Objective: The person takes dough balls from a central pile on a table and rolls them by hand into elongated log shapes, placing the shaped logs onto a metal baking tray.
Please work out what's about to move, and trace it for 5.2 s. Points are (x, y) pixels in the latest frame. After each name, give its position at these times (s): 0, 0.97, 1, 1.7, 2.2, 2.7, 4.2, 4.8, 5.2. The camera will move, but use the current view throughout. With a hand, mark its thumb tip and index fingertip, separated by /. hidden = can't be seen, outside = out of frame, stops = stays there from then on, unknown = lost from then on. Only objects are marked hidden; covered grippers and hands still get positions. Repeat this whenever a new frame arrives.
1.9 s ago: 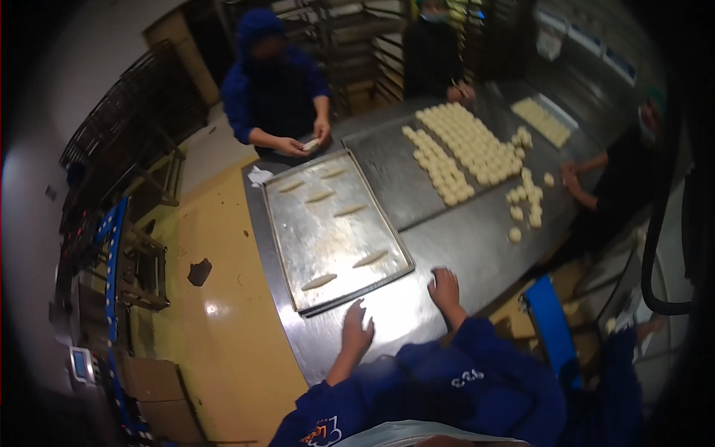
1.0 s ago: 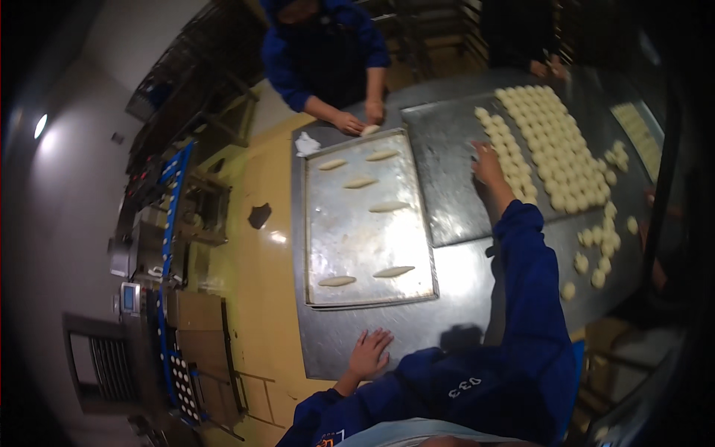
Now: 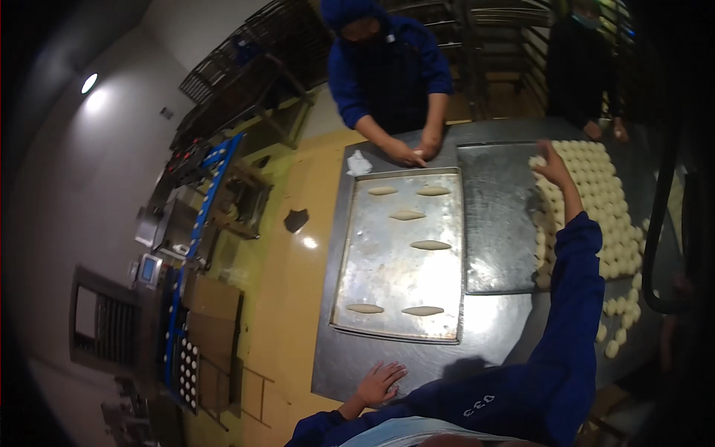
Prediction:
pale dough piece: (540, 164) (392, 366) (392, 366) (402, 367) (400, 367) (394, 366) (390, 395) (394, 383) (392, 382)
left hand: (396, 391)/(404, 374) (382, 362)/(390, 356) (382, 363)/(390, 357) (394, 366)/(396, 361) (375, 375)/(383, 365) (393, 384)/(397, 371) (385, 397)/(392, 383) (386, 392)/(392, 377) (388, 379)/(391, 358)
right hand: (530, 172)/(529, 147) (390, 372)/(397, 356) (391, 372)/(398, 357) (413, 368)/(413, 362) (426, 384)/(420, 371) (408, 384)/(402, 372) (396, 400)/(399, 371) (407, 393)/(403, 374) (402, 381)/(407, 349)

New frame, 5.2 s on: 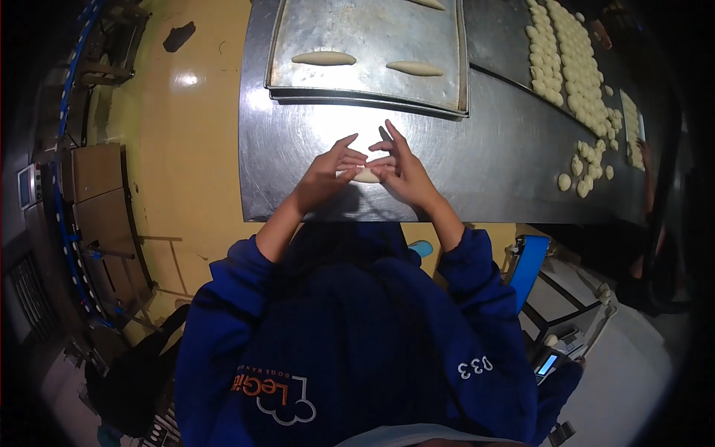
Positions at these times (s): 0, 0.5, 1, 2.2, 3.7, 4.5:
pale dough piece: (363, 174) (365, 195) (366, 180) (369, 180) (375, 29) (381, 24)
left hand: (357, 169)/(358, 137) (353, 205)/(358, 171) (350, 187)/(354, 167) (362, 187)/(370, 148) (343, 35)/(345, 26) (295, 67)/(293, 53)
right hand: (377, 171)/(386, 122) (373, 200)/(379, 160) (379, 194)/(380, 156) (378, 190)/(384, 148) (398, 46)/(396, 34) (449, 80)/(449, 68)

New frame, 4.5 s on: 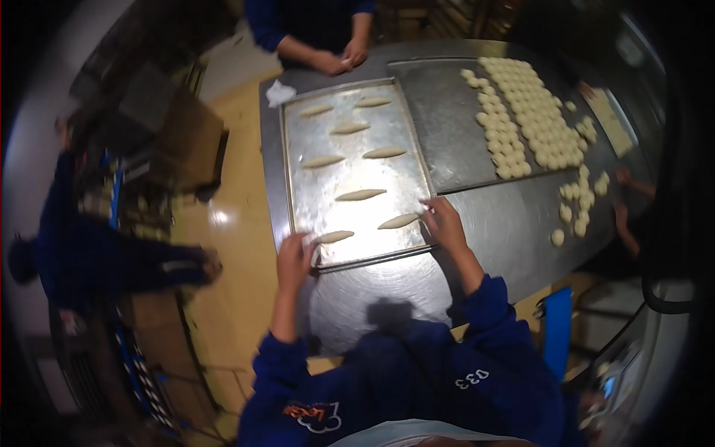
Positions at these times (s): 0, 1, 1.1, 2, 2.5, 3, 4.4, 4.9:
pale dough piece: hidden hidden hidden (485, 86) (482, 196) (399, 296) stops
left hand: (313, 247)/(308, 237) (348, 320)/(345, 310) (348, 320)/(343, 311) (347, 321)/(342, 313) (398, 273)/(401, 259) (383, 298)/(384, 283) (380, 305)/(382, 298) (369, 308)/(370, 298)
right hand: (426, 214)/(422, 205) (473, 145)/(475, 126) (468, 129)/(466, 110) (481, 95)/(479, 81) (490, 213)/(491, 148) (409, 304)/(411, 267) (415, 297)/(409, 290) (429, 296)/(421, 288)

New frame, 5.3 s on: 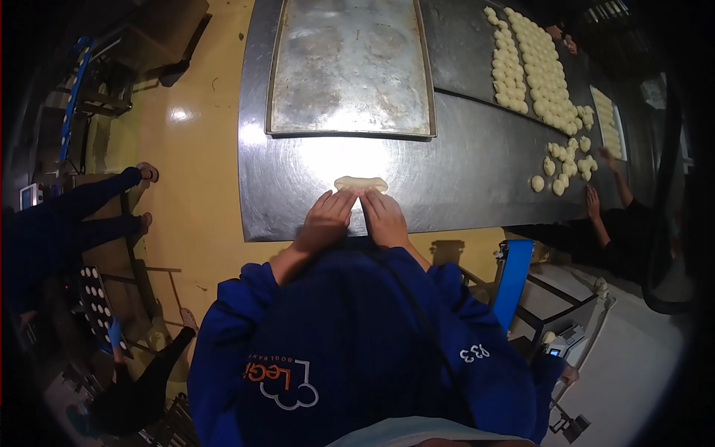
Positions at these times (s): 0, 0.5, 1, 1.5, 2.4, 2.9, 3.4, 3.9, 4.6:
pale dough piece: (361, 183) (360, 186) (359, 209) (364, 197) (362, 207) (362, 208) (360, 199) (357, 196) (356, 210)
left hand: (347, 212)/(354, 193) (356, 173)/(357, 151) (354, 215)/(356, 185) (358, 204)/(362, 179) (350, 216)/(355, 175) (340, 218)/(346, 195) (335, 204)/(336, 193) (334, 198)/(336, 167) (350, 212)/(339, 162)
right hand: (371, 210)/(363, 195) (372, 175)/(374, 151) (363, 215)/(359, 181) (366, 202)/(370, 162) (366, 214)/(370, 166) (373, 217)/(375, 179) (379, 207)/(377, 178) (378, 196)/(385, 166) (364, 214)/(364, 173)

